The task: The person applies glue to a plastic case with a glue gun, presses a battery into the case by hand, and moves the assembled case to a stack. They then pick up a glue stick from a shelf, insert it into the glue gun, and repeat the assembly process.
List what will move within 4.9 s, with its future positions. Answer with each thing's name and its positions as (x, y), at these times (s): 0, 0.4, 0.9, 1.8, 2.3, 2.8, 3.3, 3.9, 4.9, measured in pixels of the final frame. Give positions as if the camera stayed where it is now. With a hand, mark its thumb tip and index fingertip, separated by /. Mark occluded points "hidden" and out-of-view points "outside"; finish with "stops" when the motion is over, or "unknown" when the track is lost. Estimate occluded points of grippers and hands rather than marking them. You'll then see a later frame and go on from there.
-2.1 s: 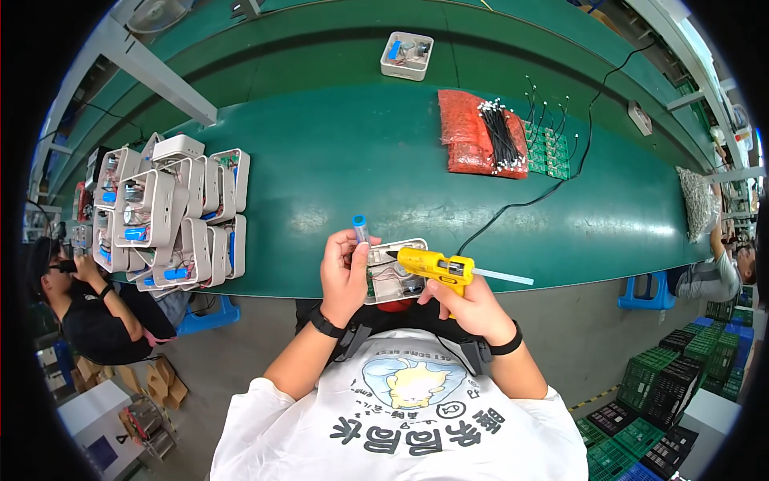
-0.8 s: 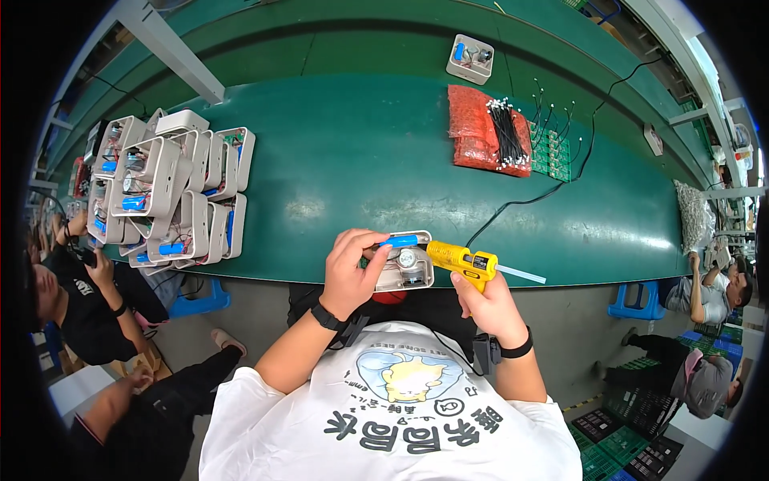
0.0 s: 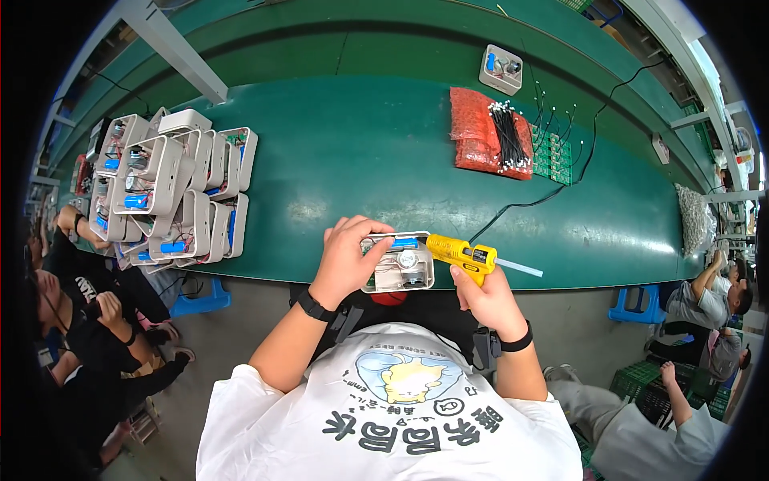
yellow glue gun: (463, 255) (465, 267) (453, 269) (463, 250) (499, 239) (496, 235) (494, 237) (518, 237) (505, 252)
white plastic case: (399, 262) (398, 262) (398, 263) (376, 251) (500, 33) stops
white plastic case: (145, 176) (145, 176) (145, 176) (145, 176) (145, 176) (164, 166) (142, 179) (404, 245) (415, 259)
white plastic case: (121, 143) (121, 143) (121, 143) (121, 143) (121, 143) (129, 134) (115, 128) (375, 185) (370, 185)
white plastic case: (105, 207) (105, 207) (105, 207) (105, 207) (105, 207) hidden hidden (322, 275) (303, 229)
blue cylindrical battery: (402, 243) (402, 242) (395, 244) (375, 232) (316, 20) hidden hidden hidden hidden
blue cylindrical battery: (136, 201) (136, 201) (136, 201) (136, 201) (136, 201) (154, 182) (129, 203) (398, 231) (422, 241)
blue cylindrical battery: (112, 164) (112, 164) (112, 164) (112, 164) (112, 164) hidden hidden (370, 170) (371, 170)
left hand: (388, 243)/(389, 234) (387, 243)/(389, 235) (375, 252)/(388, 233) (344, 240)/(355, 221) (234, 193)/(241, 173) (131, 173)/(130, 158) (107, 174)/(110, 157) (345, 246)/(349, 244) (374, 236)/(372, 201)
right hand: (453, 273)/(448, 267) (456, 279)/(451, 275) (441, 282)/(436, 275) (454, 265)/(440, 255) (496, 249)/(484, 250) (490, 246)/(479, 246) (489, 248)/(476, 249) (517, 244)/(503, 241) (495, 265)/(484, 262)

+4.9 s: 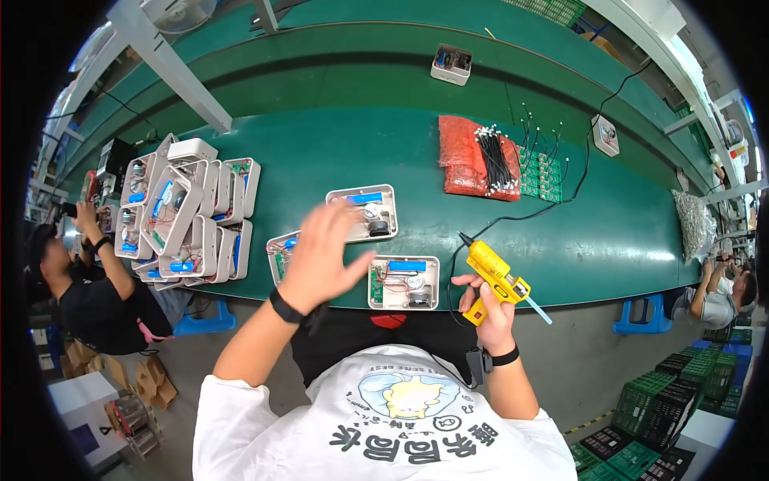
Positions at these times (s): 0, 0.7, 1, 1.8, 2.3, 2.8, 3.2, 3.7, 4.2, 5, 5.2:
yellow glue gun: (495, 272) (488, 274) (498, 276) (427, 278) (467, 279) (469, 283) (470, 277) (471, 283) (470, 286) (436, 284) (441, 286)
blue cylindrical battery: (406, 266) (406, 266) (406, 266) (372, 255) (400, 252) (406, 263) stops
blue cylindrical battery: (364, 198) (380, 199) stops
left hand: (368, 260)/(366, 228) (394, 273)/(390, 268) (393, 275)/(390, 268) (378, 266)/(366, 254) (388, 263)/(389, 246) (395, 269)/(397, 260) (394, 266)/(394, 254) (394, 263)/(399, 251) (391, 261)/(399, 252) (379, 276)/(400, 251) (379, 276)/(398, 251)
right hand: (485, 285)/(475, 283) (479, 289)/(469, 290) (486, 292)/(476, 292) (420, 297)/(418, 297) (458, 294)/(452, 289) (461, 299)/(456, 294) (461, 291)/(453, 281) (461, 295)/(456, 288) (460, 302)/(456, 299) (428, 301)/(427, 299) (431, 303)/(429, 298)

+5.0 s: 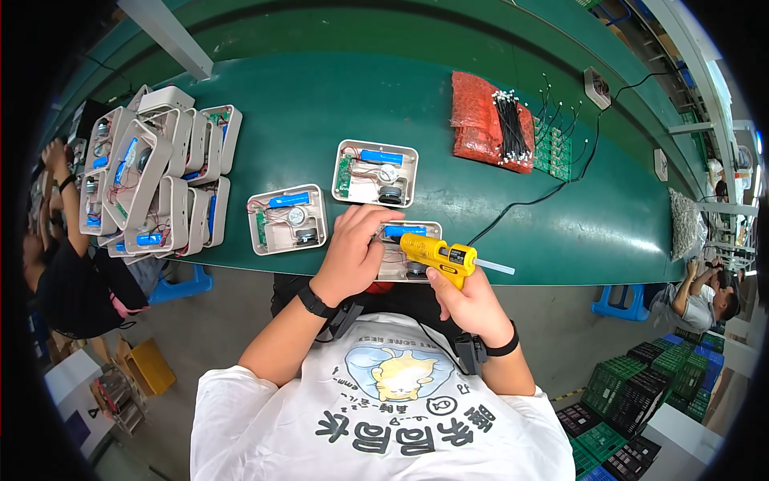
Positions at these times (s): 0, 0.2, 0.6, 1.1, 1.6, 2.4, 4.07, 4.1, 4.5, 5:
yellow glue gun: (437, 255) (442, 258) (451, 256) (441, 252) (452, 248) (518, 242) (453, 260) (448, 260) (435, 261) (471, 269)
white plastic case: (406, 251) (406, 251) (403, 252) (402, 253) (400, 251) (320, 91) (562, 78) stops
blue cylindrical battery: (405, 231) (405, 231) (404, 231) (404, 232) (397, 231) (304, 85) (402, 23) stops
blue cylindrical battery: (381, 156) (381, 156) (381, 156) (381, 156) (381, 156) (381, 156) (377, 207) (373, 206) (371, 211) (414, 238)
left hand: (374, 243)/(400, 216) (374, 242)/(398, 216) (394, 276)/(388, 221) (388, 281)/(385, 227) (388, 281)/(385, 226) (329, 135)/(288, 85) (378, 227)/(378, 223) (375, 227)/(375, 218) (374, 229)/(373, 214) (394, 245)/(403, 229)
right hand: (428, 274)/(425, 270) (432, 276)/(428, 269) (440, 273)/(441, 255) (427, 268)/(430, 253) (437, 262)/(442, 251) (513, 246)/(504, 242) (447, 276)/(444, 260) (442, 274)/(439, 258) (427, 277)/(425, 263) (458, 280)/(460, 265)

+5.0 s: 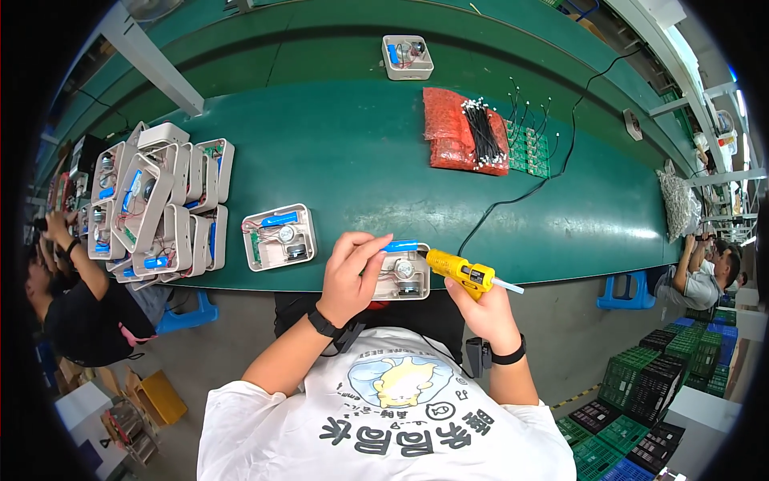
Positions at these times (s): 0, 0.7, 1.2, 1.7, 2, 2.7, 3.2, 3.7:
yellow glue gun: (460, 272) (444, 265) (444, 256) (447, 262) (459, 265) (463, 275) (459, 276) (433, 269)
blue cylindrical battery: (400, 247) (408, 260) (421, 252) (422, 257) (412, 248) (405, 247) (400, 247) (387, 247)
left hand: (383, 254)/(389, 238) (366, 262)/(359, 258) (365, 243)/(363, 237) (373, 245)/(378, 238) (379, 245)/(387, 238) (381, 246)/(389, 239) (375, 249)/(387, 238) (364, 261)/(387, 237)
right hand: (449, 283)/(449, 269) (436, 281)/(434, 261) (438, 271)/(433, 254) (438, 280)/(433, 259) (447, 278)/(441, 269) (452, 288)/(449, 279) (447, 289)/(444, 275) (424, 283)/(421, 270)

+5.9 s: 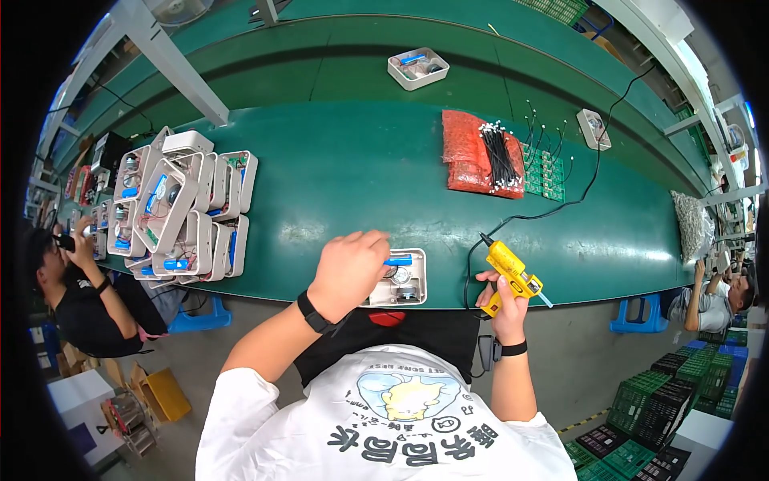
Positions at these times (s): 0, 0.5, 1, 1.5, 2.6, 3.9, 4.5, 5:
yellow glue gun: (511, 269) (476, 281) (421, 275) (452, 285) (459, 286) (464, 293) (465, 289) (422, 289)
white plastic case: (394, 278) (390, 283) (390, 283) (390, 283) (394, 288) (384, 294) (380, 298) (380, 291)
blue cylindrical battery: (398, 261) (381, 240) (366, 232) (383, 250) (401, 270) (398, 273) (393, 271) (389, 272)
left hand: (383, 268)/(380, 258) (381, 256)/(376, 252) (366, 249)/(367, 236) (373, 260)/(376, 245) (386, 268)/(380, 261) (383, 270)/(394, 258) (373, 275)/(392, 259) (363, 284)/(391, 262)
right hand: (500, 278)/(491, 277) (466, 289)/(458, 283) (416, 290)/(413, 281) (442, 300)/(441, 289) (448, 299)/(448, 285) (452, 307)/(450, 294) (452, 305)/(445, 290) (416, 305)/(413, 299)

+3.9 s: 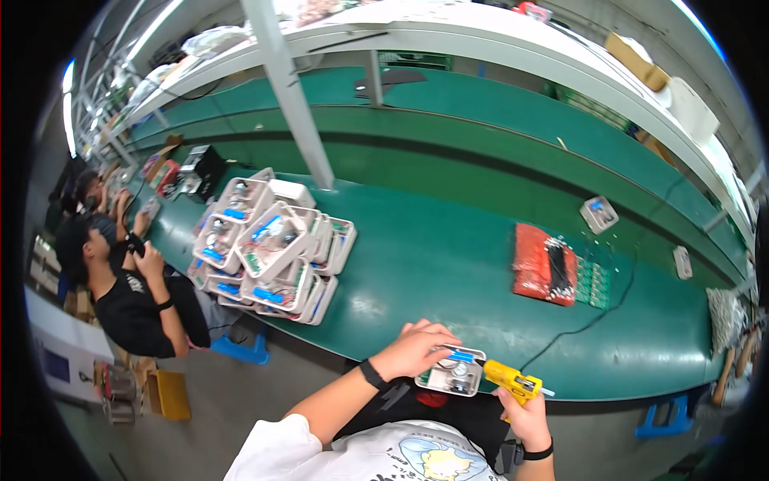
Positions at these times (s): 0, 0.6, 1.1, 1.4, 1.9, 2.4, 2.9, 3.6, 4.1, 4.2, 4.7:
yellow glue gun: (512, 381) (513, 378) (478, 373) (489, 369) (536, 362) (545, 359) (543, 354) (541, 354) (546, 355) stops
white plastic case: (451, 369) (448, 371) (455, 363) (455, 361) (441, 298) (573, 213) stops
white plastic case: (272, 240) (272, 240) (272, 240) (272, 240) (272, 240) (272, 240) (276, 232) (265, 225) (339, 284) (393, 333) (441, 345)
white plastic case: (243, 198) (243, 198) (243, 198) (243, 198) (243, 198) (243, 198) (249, 194) (248, 192) (326, 193) (401, 235) (460, 286)
white plastic case: (219, 239) (219, 239) (219, 239) (219, 239) (219, 239) (219, 239) (200, 231) (221, 222) (248, 212) (320, 234) (414, 280)
blue cylindrical battery: (460, 356) (457, 354) (456, 353) (453, 352) (430, 284) (466, 159) (466, 159) (466, 159) hidden hidden hidden
left hand: (446, 352)/(457, 343) (437, 354)/(456, 343) (428, 360)/(456, 346) (429, 356)/(455, 342) (406, 297)/(413, 282) (340, 266)/(349, 246) (249, 226)/(247, 206) (235, 224)/(240, 217) (301, 261)/(309, 247) (359, 296)/(374, 283) (424, 324)/(436, 315)
right hand: (499, 392)/(499, 381) (500, 390)/(495, 377) (471, 385)/(467, 380) (475, 380)/(473, 373) (527, 368)/(515, 366) (536, 365)/(528, 366) (535, 360)/(526, 360) (535, 360)/(525, 360) (539, 363)/(529, 362) stops

